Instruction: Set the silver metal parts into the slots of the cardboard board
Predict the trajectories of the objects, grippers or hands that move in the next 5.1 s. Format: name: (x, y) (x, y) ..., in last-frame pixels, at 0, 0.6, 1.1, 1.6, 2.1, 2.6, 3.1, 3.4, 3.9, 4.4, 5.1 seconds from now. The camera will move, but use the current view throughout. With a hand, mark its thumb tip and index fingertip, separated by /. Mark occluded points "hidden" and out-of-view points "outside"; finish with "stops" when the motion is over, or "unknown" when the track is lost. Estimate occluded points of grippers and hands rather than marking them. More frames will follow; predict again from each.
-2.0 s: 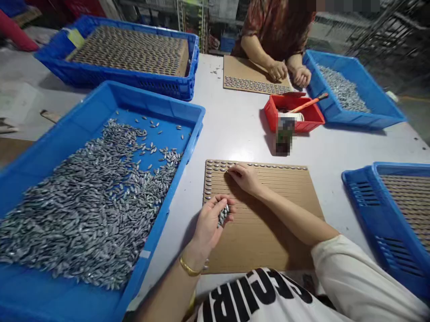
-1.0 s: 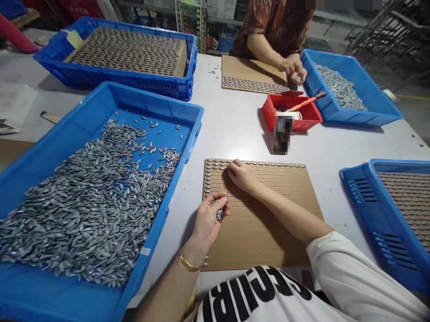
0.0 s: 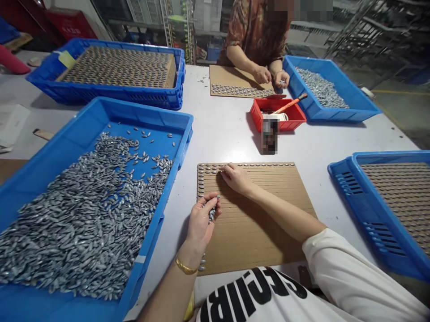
handful of silver metal parts: (212, 213) (220, 207) (221, 209) (219, 210) (223, 207) (224, 208) (222, 205) (222, 207) (224, 208) (228, 208) (230, 211)
left hand: (219, 200)/(216, 196) (226, 193)/(223, 191) (225, 192)/(227, 199) (220, 194)/(223, 192) (227, 192)/(227, 188) (225, 197)/(225, 192) (226, 194)/(223, 191) (226, 193)/(223, 194) (225, 195)/(224, 192) (228, 196)/(230, 192) (233, 198)/(233, 196)
right hand: (224, 173)/(221, 173) (230, 194)/(223, 192) (230, 196)/(223, 196) (242, 174)/(238, 175) (232, 169)/(228, 170) (231, 171)/(226, 171) (234, 181)/(229, 179) (229, 195)/(226, 193) (232, 198)/(224, 195) (237, 198)/(232, 197) (238, 171)/(232, 171)

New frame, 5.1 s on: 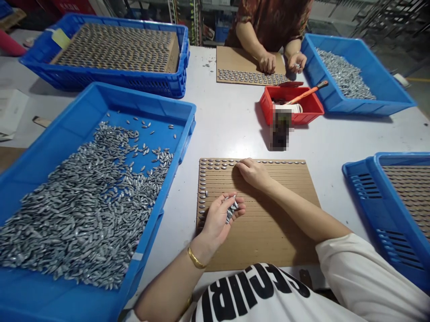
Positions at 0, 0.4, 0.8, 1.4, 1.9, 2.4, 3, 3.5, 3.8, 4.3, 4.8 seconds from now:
handful of silver metal parts: (231, 211) (232, 216) (240, 225) (239, 223) (238, 223) (231, 216) (231, 215) (231, 215) (231, 215) (230, 215) (227, 213)
left hand: (235, 198)/(235, 196) (240, 201)/(241, 196) (254, 215)/(256, 213) (254, 215)/(255, 213) (249, 212)/(251, 209) (240, 198)/(239, 200) (240, 200)/(239, 201) (241, 200)/(238, 201) (240, 200)/(236, 203) (239, 200)/(237, 198) (237, 200)/(234, 198)
right hand: (242, 168)/(236, 167) (242, 167)/(237, 167) (214, 194)/(210, 191) (215, 193)/(211, 191) (220, 189)/(219, 189) (239, 194)/(237, 195) (246, 200)/(240, 201) (252, 173)/(248, 173) (247, 165)/(243, 165) (247, 165)/(243, 166) (243, 192)/(237, 188)

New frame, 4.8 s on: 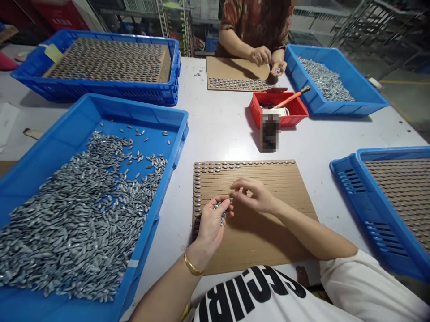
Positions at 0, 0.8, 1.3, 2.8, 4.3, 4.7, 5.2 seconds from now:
silver oval metal part: (232, 198) (228, 172) (224, 170) stops
silver oval metal part: hidden hidden hidden hidden hidden (228, 198) (235, 192)
left hand: (231, 201)/(228, 199) (226, 200)/(225, 200) (221, 200)/(228, 196) (222, 200)/(224, 194) (226, 203)/(225, 193) (228, 199)/(229, 200) (223, 199)/(228, 196)
right hand: (236, 193)/(231, 190) (231, 174)/(228, 176) (227, 172)/(223, 173) (240, 178)/(237, 180) (229, 204)/(224, 203) (233, 200)/(231, 200) (242, 192)/(239, 194)

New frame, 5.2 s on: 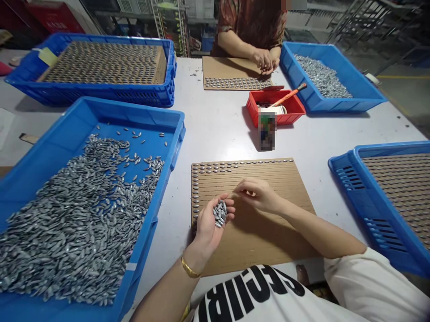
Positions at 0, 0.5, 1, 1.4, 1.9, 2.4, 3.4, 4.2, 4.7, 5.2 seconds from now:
handful of silver metal parts: (220, 214) (224, 217) (221, 216) (219, 217) (220, 221) (208, 222) (180, 217) (185, 217) stops
silver oval metal part: (233, 192) (235, 170) stops
left hand: (221, 200)/(226, 196) (229, 203)/(230, 200) (229, 202)/(227, 202) (228, 202)/(224, 199) (227, 203)/(226, 200) (214, 204)/(215, 206) (183, 202)/(186, 199) (186, 204)/(187, 198) (188, 203)/(186, 201) (193, 206)/(191, 204)
right hand: (240, 192)/(237, 194) (239, 171)/(234, 173) (238, 172)/(235, 173) (231, 202)/(229, 204) (231, 204)/(229, 204) (227, 210)/(220, 212) (204, 178)/(201, 179) (205, 178)/(204, 179) (193, 200)/(191, 197) (193, 206)/(195, 203)

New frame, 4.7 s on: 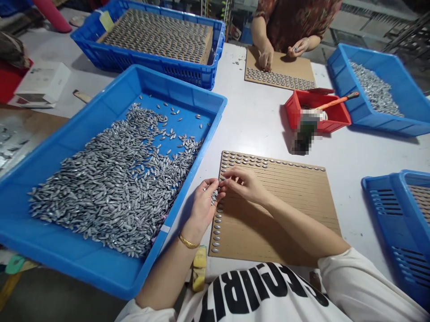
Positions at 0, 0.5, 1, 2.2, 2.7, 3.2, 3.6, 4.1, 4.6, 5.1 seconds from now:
right hand: (227, 181)/(223, 179) (227, 186)/(227, 185) (229, 189)/(227, 188) (235, 170)/(231, 172) (224, 185)/(219, 182) (228, 187)/(221, 184) (233, 182)/(229, 181) (233, 173)/(230, 174) stops

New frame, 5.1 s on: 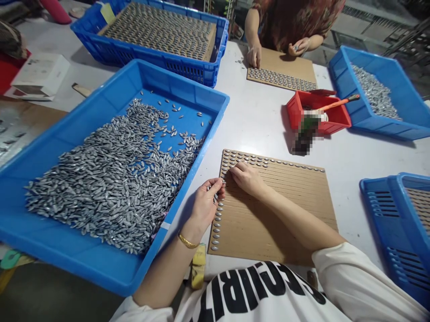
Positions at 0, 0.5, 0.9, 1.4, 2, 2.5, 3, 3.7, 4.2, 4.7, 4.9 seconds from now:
handful of silver metal parts: (215, 194) (215, 194) (215, 191) (213, 193) (207, 190) (206, 188) (211, 192) (217, 195) (218, 198) (213, 193) (211, 193)
left hand: (223, 181)/(222, 183) (226, 185)/(221, 183) (231, 189)/(227, 188) (219, 180)/(221, 180) (209, 180)/(211, 175) (209, 180)/(209, 174) (215, 177)/(215, 177) (224, 181)/(226, 183) (228, 184)/(228, 189) (219, 181)/(218, 178) (218, 180)/(217, 177)
right hand: (234, 172)/(232, 175) (234, 181)/(231, 179) (233, 189)/(230, 189) (237, 183)/(232, 183) (239, 187)/(233, 187) (239, 186)/(238, 186) (237, 185)/(239, 185) (234, 185)/(231, 185) (234, 189)/(227, 187) (239, 177)/(234, 177) (236, 177)/(230, 177)

